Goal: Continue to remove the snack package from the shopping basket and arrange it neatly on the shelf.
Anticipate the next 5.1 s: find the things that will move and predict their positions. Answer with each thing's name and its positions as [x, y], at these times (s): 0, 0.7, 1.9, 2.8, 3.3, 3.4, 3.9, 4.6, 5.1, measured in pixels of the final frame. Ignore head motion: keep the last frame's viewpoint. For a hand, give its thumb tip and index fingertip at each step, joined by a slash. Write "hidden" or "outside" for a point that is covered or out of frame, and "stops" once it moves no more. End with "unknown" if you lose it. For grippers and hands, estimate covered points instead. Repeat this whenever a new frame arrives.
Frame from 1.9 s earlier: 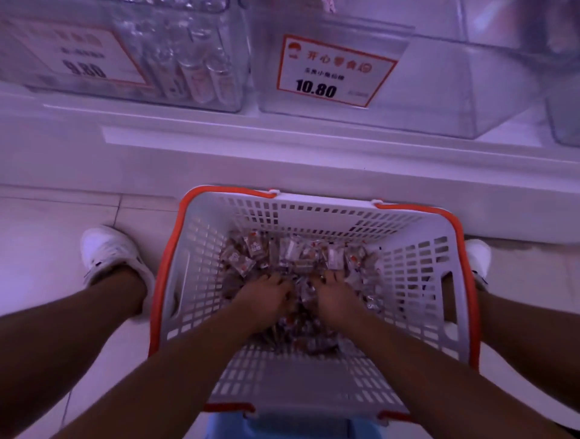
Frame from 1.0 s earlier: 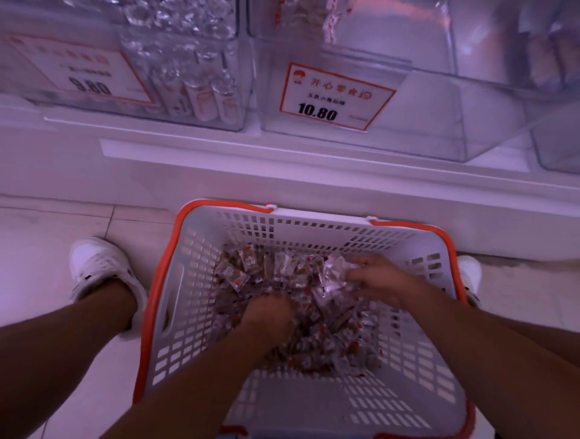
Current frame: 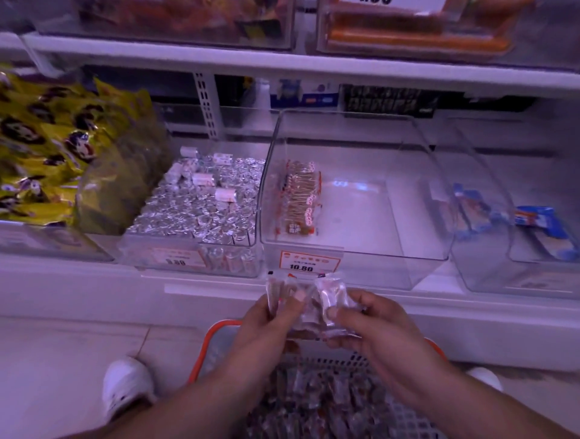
bunch of clear-wrapped snack packets: [310, 303] [286, 310] [314, 318] [296, 223] [291, 227] [290, 225] [296, 221] stops
left hand: [309, 291]/[311, 292] [293, 295]/[295, 296] [302, 300]/[315, 293] [207, 218]/[236, 213] [223, 226]/[243, 214] [229, 228]/[247, 216] [229, 231]/[247, 220] [242, 253]/[258, 235] [261, 405]/[265, 388]
right hand: [327, 313]/[322, 299] [338, 296]/[331, 270] [322, 319]/[284, 299] [291, 236]/[298, 228] [300, 241]/[287, 201] [298, 238]/[287, 201] [303, 220]/[315, 188] [301, 214]/[316, 227] [346, 429]/[349, 401]

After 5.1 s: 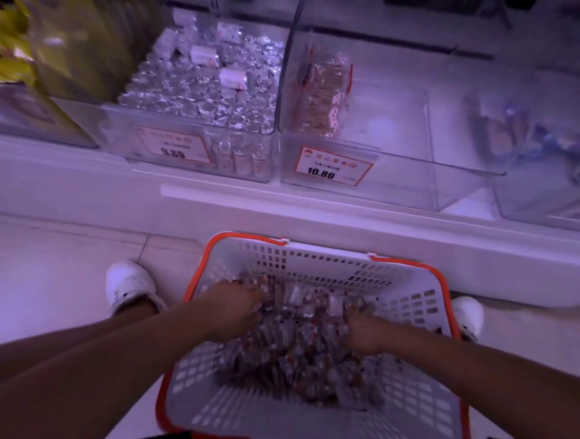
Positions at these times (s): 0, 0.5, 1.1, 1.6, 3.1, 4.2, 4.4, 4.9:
bunch of clear-wrapped snack packets: hidden hidden hidden hidden [334, 237] [355, 220] [420, 198] [480, 83]
left hand: [262, 310]/[266, 296] [299, 296]/[281, 282] [296, 303]/[291, 281] [273, 295]/[273, 291] [307, 201]/[324, 214] [385, 183]/[378, 180] [451, 127]/[453, 128] [342, 145]/[371, 150]
right hand: [340, 335]/[344, 313] [329, 303]/[330, 296] [302, 325]/[312, 289] [301, 321]/[303, 313] [322, 233]/[312, 240] [364, 212]/[326, 212] [419, 206]/[371, 190] [456, 107]/[459, 78]

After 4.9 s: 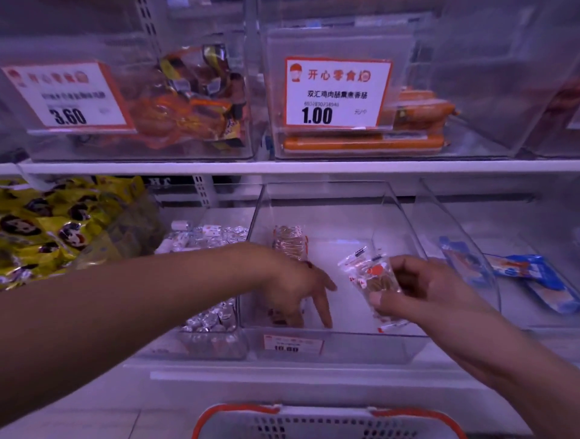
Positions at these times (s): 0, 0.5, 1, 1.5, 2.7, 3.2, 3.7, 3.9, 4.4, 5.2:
bunch of clear-wrapped snack packets: [374, 285] [355, 293] [297, 310] [286, 311] [282, 311] [283, 307] stops
left hand: [303, 318]/[330, 315] [287, 323]/[297, 322] [268, 310]/[306, 281] [265, 307]/[296, 267] [270, 293]/[277, 294] unknown
right hand: [366, 301]/[364, 276] [348, 317]/[340, 289] [298, 326]/[295, 319] [308, 327]/[294, 321] [305, 322]/[299, 332] unknown

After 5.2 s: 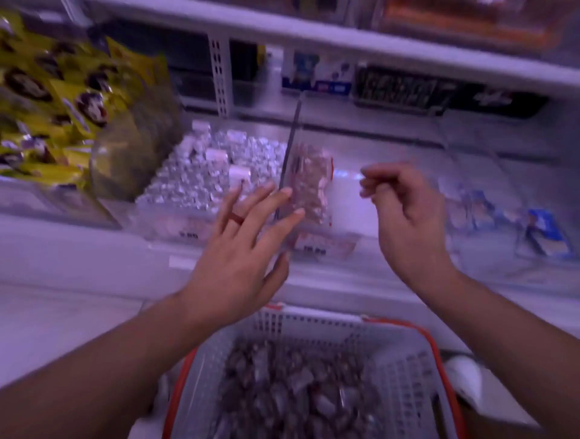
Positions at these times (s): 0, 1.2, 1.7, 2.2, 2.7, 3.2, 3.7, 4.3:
bunch of clear-wrapped snack packets: hidden hidden [342, 373] [330, 321] [311, 291] [315, 280] [326, 286] [348, 274]
left hand: [284, 244]/[295, 209] [305, 370]/[313, 347] [312, 390]/[330, 372] [318, 314]/[331, 319] [344, 295]/[333, 280] [356, 284]/[338, 236] [378, 308]/[357, 242] [345, 218]/[339, 183]
right hand: [375, 184]/[361, 168] [330, 375]/[332, 354] [345, 375]/[349, 372] [351, 323]/[342, 314] [322, 325]/[325, 268] [349, 281]/[344, 288] [359, 284]/[320, 275] [357, 272]/[324, 248]

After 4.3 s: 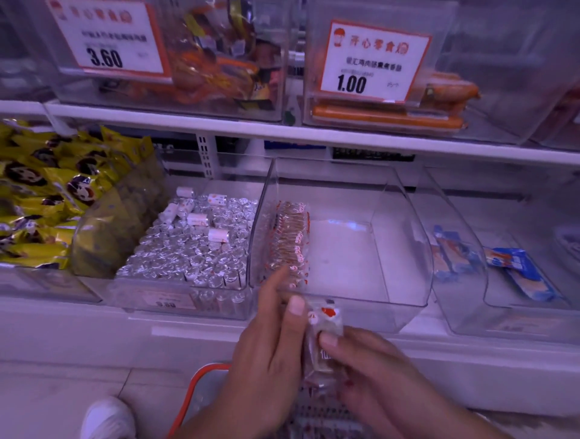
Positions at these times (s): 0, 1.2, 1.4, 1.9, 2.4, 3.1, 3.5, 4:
bunch of clear-wrapped snack packets: [322, 344] [325, 220] stops
left hand: [296, 300]/[298, 260] [260, 269]/[257, 230] [259, 268]/[258, 229] [259, 268]/[259, 227] [253, 265]/[249, 231] outside outside outside
right hand: [313, 353]/[286, 325] [330, 232]/[321, 214] [328, 225]/[323, 212] [332, 230]/[334, 203] [336, 208]/[335, 192] outside/[320, 435] outside outside

